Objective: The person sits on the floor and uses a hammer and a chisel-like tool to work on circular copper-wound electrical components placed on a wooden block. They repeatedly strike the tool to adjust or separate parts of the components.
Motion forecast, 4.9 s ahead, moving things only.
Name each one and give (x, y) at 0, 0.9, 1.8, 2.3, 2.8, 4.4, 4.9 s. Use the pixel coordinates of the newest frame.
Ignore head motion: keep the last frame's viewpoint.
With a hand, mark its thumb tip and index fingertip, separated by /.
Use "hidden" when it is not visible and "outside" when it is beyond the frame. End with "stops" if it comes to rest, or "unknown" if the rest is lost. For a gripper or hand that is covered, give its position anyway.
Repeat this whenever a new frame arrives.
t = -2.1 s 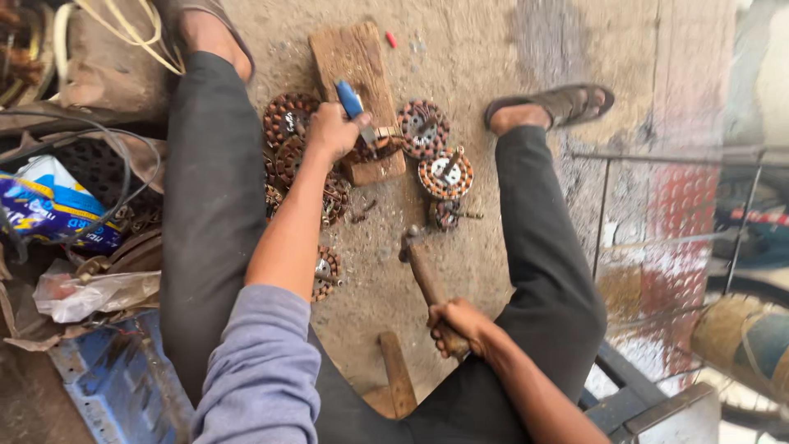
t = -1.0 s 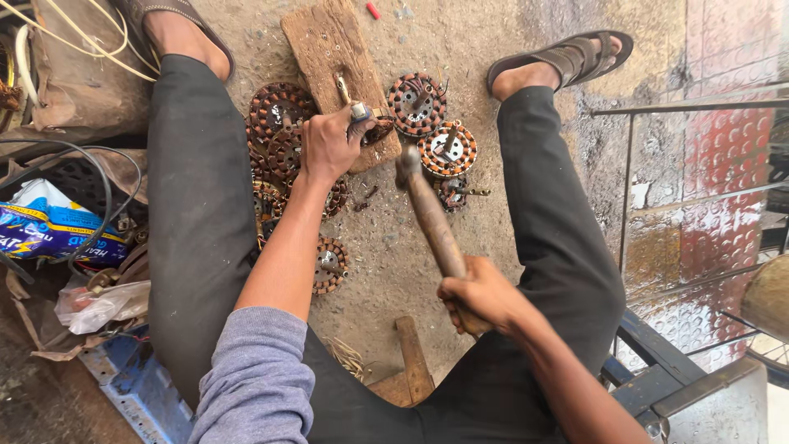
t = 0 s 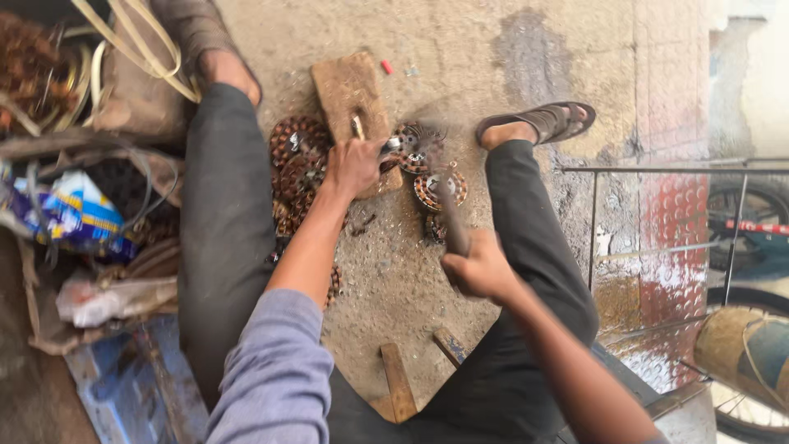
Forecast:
wooden-handled ball-peen hammer: (450, 210) (442, 218) (402, 276) (403, 268) (405, 267) (413, 255) (414, 253)
blue-handled chisel: (388, 147) (372, 129) (389, 118) (445, 67) (314, 174) (342, 134) (333, 130)
copper-wound stator with shaft: (386, 160) (386, 160) (389, 148) (431, 74) (413, 89) stops
brown copper-wound stator with shaft: (333, 282) (333, 282) (333, 282) (333, 282) (333, 282) (372, 184) (373, 139)
left hand: (375, 141)/(381, 136) (383, 127)/(367, 137) (387, 156)/(378, 132) (424, 77)/(426, 61) (332, 194)/(310, 185) (366, 159)/(347, 150) unknown
right hand: (459, 236)/(489, 218) (442, 274)/(446, 272) (422, 312)/(426, 304) (425, 304)/(428, 297) (429, 291)/(431, 283) (431, 283)/(431, 277) (433, 282)/(437, 278)

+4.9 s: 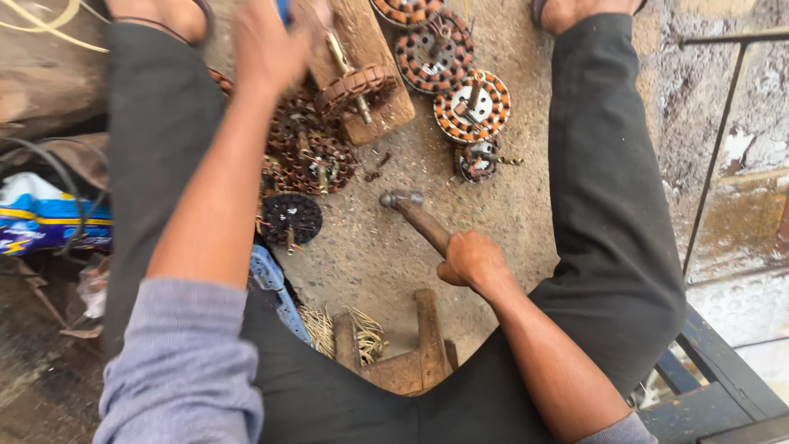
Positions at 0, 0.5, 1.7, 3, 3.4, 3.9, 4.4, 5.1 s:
wooden-handled ball-peen hammer: (429, 229) (430, 231) (444, 236) (456, 252) (458, 241) (449, 253) (434, 265) (440, 168)
blue-handled chisel: (286, 100) (262, 102) (309, 101) (316, 128) (320, 117) (309, 128) (361, 74) (189, 51)
brown copper-wound stator with shaft: (356, 90) (356, 90) (382, 140) (370, 170) (385, 167) (342, 174) (357, 105) (260, 171)
right hand: (450, 268)/(459, 258) (430, 260)/(446, 260) (430, 296)/(439, 293) (443, 322)/(455, 310) (447, 306)/(460, 289) (435, 312)/(435, 317) (431, 299)/(431, 303) (435, 197)/(435, 200)

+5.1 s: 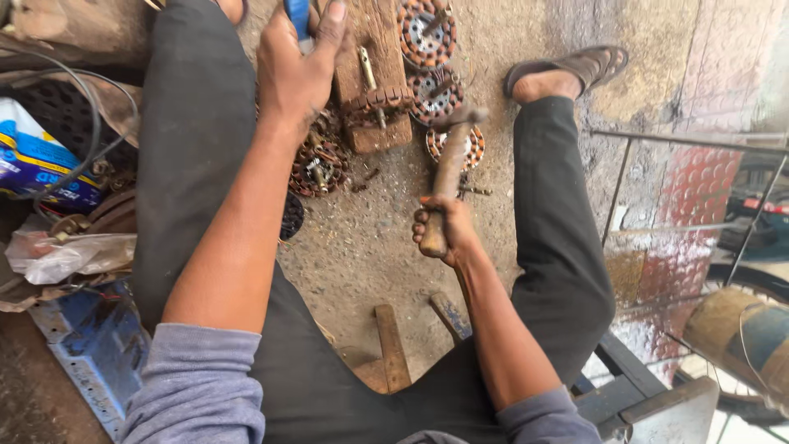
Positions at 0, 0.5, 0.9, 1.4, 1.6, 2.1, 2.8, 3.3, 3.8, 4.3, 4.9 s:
wooden-handled ball-peen hammer: (448, 176) outside (410, 58) (472, 169) (432, 243) (399, 241) (364, 246) (400, 232) (408, 227) stops
blue-handled chisel: (298, 20) (272, 3) (296, 20) (379, 86) (388, 101) (376, 107) (330, 164) (378, 105) (365, 94) (375, 124) (390, 106)
brown copper-wound stator with shaft: (377, 105) (377, 105) (377, 105) (377, 105) (377, 105) (421, 142) (354, 180) (393, 132) (401, 132) (391, 134) (401, 132)
left hand: (342, 16)/(327, 37) outside/(310, 5) (318, 12)/(315, 20) (385, 84)/(378, 66) (403, 110)/(400, 95) (381, 139)/(376, 107) (324, 182)/(329, 155) (392, 114)/(389, 98) (369, 86)/(377, 94) (359, 139)/(361, 128) (406, 116)/(407, 108)
right hand: (440, 200)/(437, 204) outside (411, 99)/(436, 104) (449, 233)/(443, 233) (428, 275)/(424, 280) (390, 258)/(388, 262) (430, 228)/(424, 230) (399, 253)/(392, 254) stops

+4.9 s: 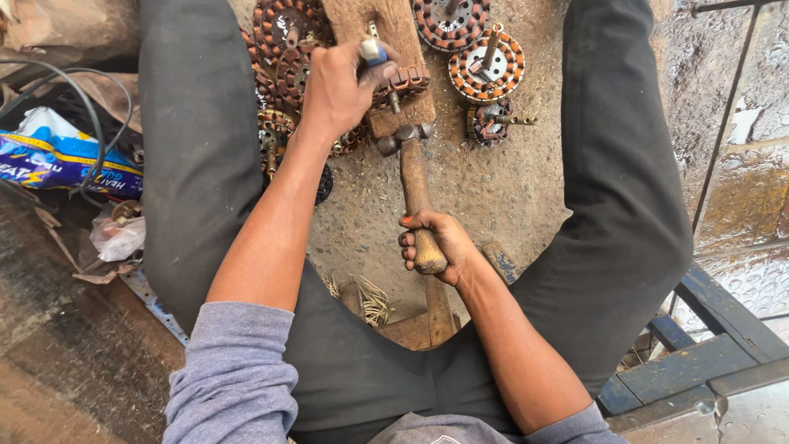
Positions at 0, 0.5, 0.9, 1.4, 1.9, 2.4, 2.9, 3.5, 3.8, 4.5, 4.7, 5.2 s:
wooden-handled ball-peen hammer: (417, 194) (416, 197) (424, 208) (447, 184) (454, 204) (446, 254) (516, 180) outside (463, 230) (463, 227) (466, 214) (443, 171)
blue-handled chisel: (374, 58) (379, 62) (381, 80) (402, 77) (408, 89) (381, 39) (391, 52) (402, 87) (380, 65) (378, 64) (380, 70) (393, 80)
brown copper-wound stator with shaft: (397, 85) (397, 87) (397, 92) (397, 92) (392, 94) (387, 97) (375, 96) (375, 96) (375, 96) (398, 81) stops
left hand: (394, 67)/(394, 57) (397, 74)/(391, 62) (396, 84)/(393, 68) (394, 87)/(406, 70) (399, 90)/(407, 75) (397, 52)/(387, 49) (400, 63)/(394, 57) (392, 85)/(396, 81) (385, 69)/(383, 64) (395, 68)/(392, 64) (391, 76)/(387, 74) (384, 84)/(391, 63)
right hand: (409, 221)/(408, 221) (408, 224)/(405, 225) (418, 233)/(413, 229) (452, 282)/(463, 258) (465, 271)/(473, 265) (441, 291)/(442, 295) (493, 300)/(496, 285) (545, 246)/(543, 232) (470, 277)/(473, 279) (464, 260)/(467, 267) (465, 263)/(468, 263) (457, 266)/(467, 249)

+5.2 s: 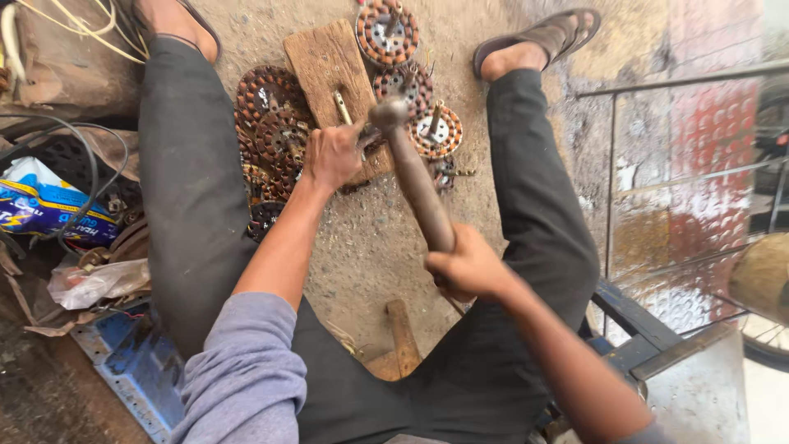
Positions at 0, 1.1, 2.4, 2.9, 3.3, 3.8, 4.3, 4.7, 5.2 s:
wooden-handled ball-peen hammer: (420, 191) (475, 176) (426, 223) (422, 209) (421, 209) (421, 210) (420, 207) (418, 208) (465, 219)
blue-handled chisel: (367, 136) (369, 134) (351, 117) (331, 127) (349, 100) (354, 110) (364, 114) (362, 124) (365, 141)
left hand: (360, 138)/(365, 123) (344, 139)/(369, 119) (362, 113)/(361, 113) (339, 159)/(325, 132) (359, 103)/(350, 98) (367, 113)/(366, 110) (376, 125)/(370, 113) (373, 127)/(374, 120) (371, 138)/(378, 118)
right hand: (438, 265)/(444, 252) (441, 259)/(446, 245) (428, 253)/(426, 254) (423, 239)/(422, 242) (421, 238)/(422, 240) (420, 240)/(419, 239) (420, 239)/(418, 239) (417, 239)/(416, 239) (469, 298)/(467, 288)

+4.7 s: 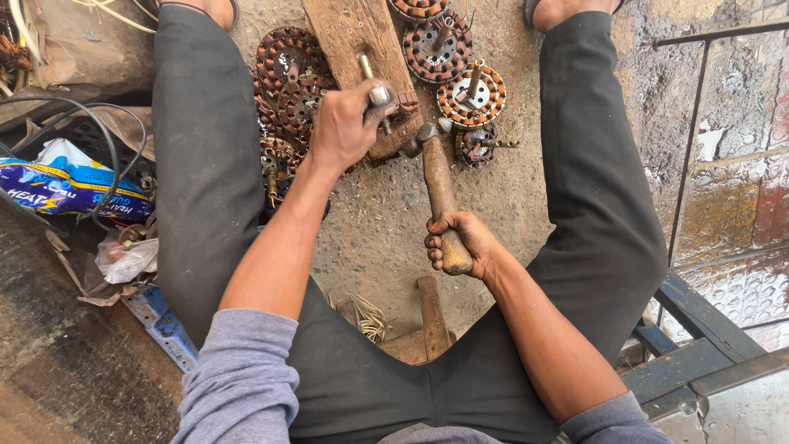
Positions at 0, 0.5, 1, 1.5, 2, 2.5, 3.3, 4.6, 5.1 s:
wooden-handled ball-peen hammer: (441, 192) (485, 224) (461, 226) (458, 235) (469, 233) (562, 216) (450, 256) (447, 224) (439, 241)
blue-handled chisel: (378, 99) (384, 116) (383, 92) (389, 90) (393, 99) (400, 114) (359, 53) (377, 107) (350, 67)
brown copper-wound stator with shaft: (392, 110) (392, 110) (392, 110) (399, 115) (398, 117) (398, 117) (384, 110) (384, 129) (386, 105)
left hand: (392, 101)/(392, 93) (391, 113)/(399, 89) (393, 109)/(386, 98) (398, 105)/(392, 93) (396, 105)/(401, 80) (382, 109)/(401, 95) (381, 72)/(377, 75) (380, 109)/(384, 95) (370, 82)/(367, 79)
right hand: (437, 228)/(437, 226) (481, 315)/(480, 302) (461, 291)/(462, 287) (454, 279)/(452, 282) (460, 301)/(467, 296) (524, 362)/(546, 339) (450, 304)/(453, 302) (447, 284)/(448, 273) (450, 289)/(453, 287)

